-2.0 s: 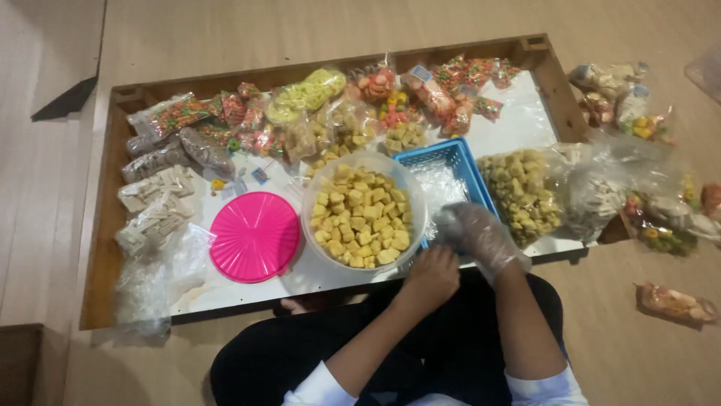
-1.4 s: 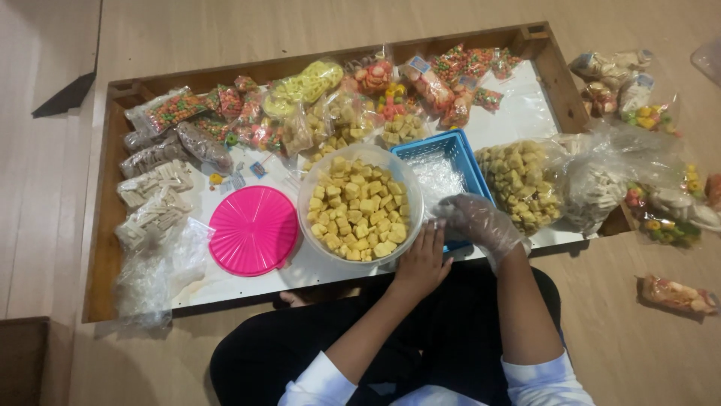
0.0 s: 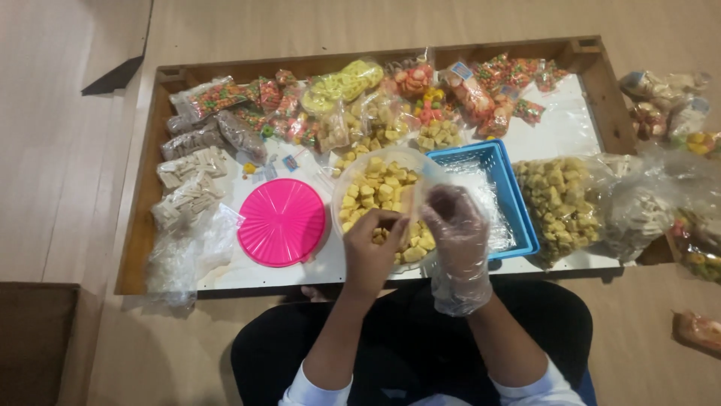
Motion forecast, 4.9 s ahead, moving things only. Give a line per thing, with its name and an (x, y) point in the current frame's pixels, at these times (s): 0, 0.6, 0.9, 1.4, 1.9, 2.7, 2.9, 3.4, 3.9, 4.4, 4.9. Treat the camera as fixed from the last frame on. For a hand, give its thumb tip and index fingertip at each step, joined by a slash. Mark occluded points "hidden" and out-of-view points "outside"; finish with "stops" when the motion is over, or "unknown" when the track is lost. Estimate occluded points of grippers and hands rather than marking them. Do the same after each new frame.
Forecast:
small clear plastic zip bag: (415, 214) (411, 230) (419, 217) (417, 227) (419, 226) (415, 220) (418, 228) (415, 226) (405, 227) (401, 215) (396, 213)
left hand: (408, 219)/(401, 220) (402, 217)/(391, 221) (425, 225)/(416, 235) (381, 211)/(373, 189) (383, 207)/(394, 195) (390, 217)/(367, 180) (433, 262)/(421, 196) (429, 257)/(411, 198) (422, 238)/(405, 196) (372, 213)/(347, 176) (356, 206)/(335, 180)
right hand: (412, 206)/(425, 195) (422, 215)/(429, 216) (437, 212)/(435, 203) (431, 215)/(433, 211) (441, 230)/(439, 225) (440, 198)/(439, 201) (422, 212)/(421, 211) (432, 204)/(437, 197) (402, 239)/(411, 237) (465, 204)/(450, 222) (450, 212)/(437, 224)

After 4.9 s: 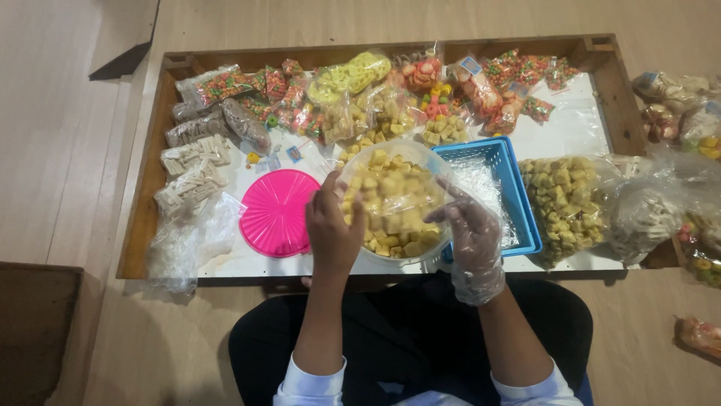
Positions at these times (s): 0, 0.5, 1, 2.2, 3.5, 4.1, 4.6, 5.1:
small clear plastic zip bag: (397, 208) (396, 219) (396, 219) (375, 211) (382, 209) (384, 207) (366, 212) (363, 206)
left hand: (357, 199)/(336, 172) (410, 242)/(392, 202) (416, 231)/(391, 194) (395, 225)/(370, 183) (401, 223)/(377, 182) (399, 221)/(377, 184) (395, 223)/(367, 184) (384, 212)/(356, 180)
right hand: (451, 208)/(438, 219) (417, 230)/(417, 222) (442, 219)/(431, 219) (396, 235)/(390, 218) (424, 186)/(420, 178) (406, 187)/(395, 154) (383, 219)/(390, 202) (388, 220)/(389, 212)

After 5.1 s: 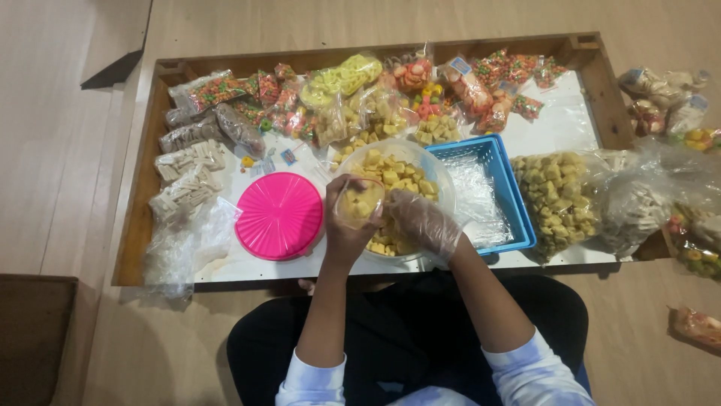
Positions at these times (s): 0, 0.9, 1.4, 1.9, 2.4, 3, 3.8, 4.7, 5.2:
small clear plastic zip bag: (360, 203) (377, 204) (377, 204) (358, 203) (356, 208) (362, 199) (361, 199) (365, 200) (366, 201)
left hand: (382, 208)/(353, 177) (396, 213)/(373, 183) (397, 220)/(373, 185) (376, 213)/(352, 180) (379, 210)/(350, 183) (388, 213)/(358, 176) (386, 207)/(358, 174) (389, 208)/(362, 181) (389, 208)/(363, 181)
right hand: (386, 217)/(386, 210) (398, 195)/(395, 171) (390, 207)/(388, 176) (418, 178)/(419, 153) (396, 197)/(399, 173) (403, 183)/(407, 177) (386, 228)/(392, 219) (396, 233)/(385, 205) (394, 232)/(383, 209)

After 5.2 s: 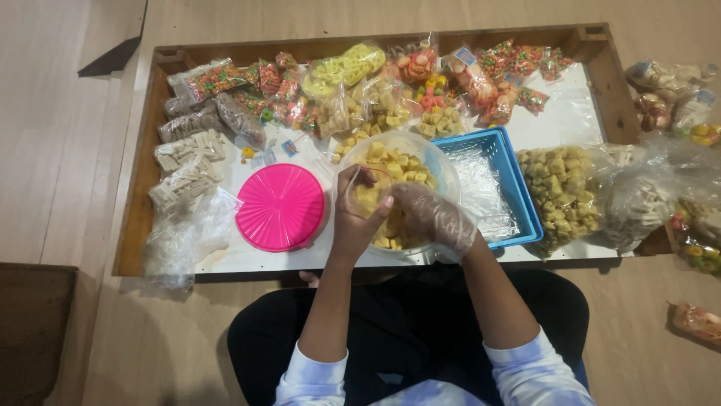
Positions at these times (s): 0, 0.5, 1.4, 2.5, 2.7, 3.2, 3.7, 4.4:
handful of yellow snack cubes: hidden hidden (437, 167) (374, 192) hidden hidden hidden hidden
right hand: (395, 224)/(384, 200) (394, 222)/(394, 208) (423, 169)/(426, 155) (411, 178)/(392, 138) (410, 162)/(409, 156) (408, 164)/(406, 159) (433, 189)/(431, 186) (400, 185)/(398, 182)

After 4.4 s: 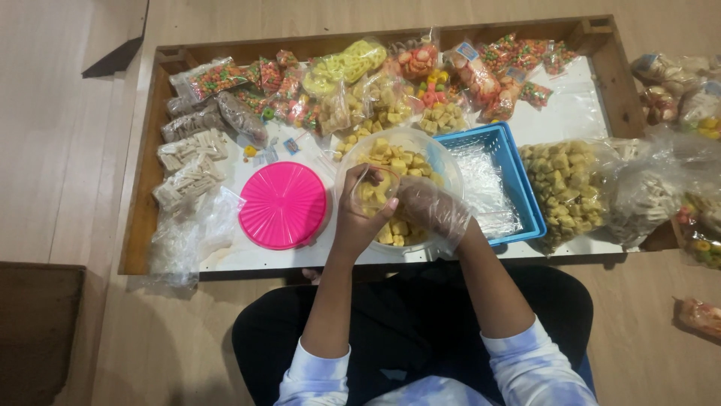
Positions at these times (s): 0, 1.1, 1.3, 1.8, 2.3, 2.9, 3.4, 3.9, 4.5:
left hand: (396, 200)/(373, 169) (398, 203)/(377, 171) (398, 204)/(378, 171) (400, 203)/(380, 172) (385, 198)/(368, 173) (386, 196)/(357, 168) (402, 204)/(368, 161) (396, 192)/(371, 165) (399, 203)/(379, 168)
right hand: (400, 183)/(398, 179) (414, 166)/(410, 155) (437, 153)/(429, 138) (419, 161)/(417, 149) (441, 183)/(442, 172) (394, 225)/(392, 205) (406, 217)/(395, 219) (409, 181)/(403, 178) (391, 195)/(386, 144)

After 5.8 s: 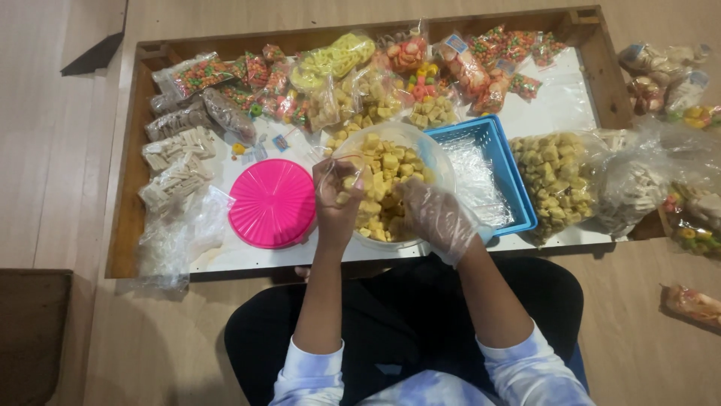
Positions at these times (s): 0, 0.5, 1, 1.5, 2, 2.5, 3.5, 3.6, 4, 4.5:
small clear plastic zip bag: (345, 183) (344, 185) (344, 184) (344, 184) (343, 186) (345, 186) (389, 195) stops
left hand: (362, 182)/(340, 165) (361, 182)/(336, 171) (359, 182)/(334, 172) (361, 182)/(334, 171) (360, 184)/(335, 172) (362, 184)/(334, 172) (411, 211)/(378, 165) (409, 212)/(378, 165) (410, 213)/(376, 165) (404, 211)/(378, 164)
right hand: (397, 207)/(399, 188) (378, 223)/(367, 207) (375, 237)/(376, 218) (374, 236)/(373, 225) (382, 244)/(378, 230) (385, 179)/(384, 181) (406, 174)/(393, 166) (404, 176)/(389, 164) (414, 180)/(395, 158) (410, 191)/(411, 194)

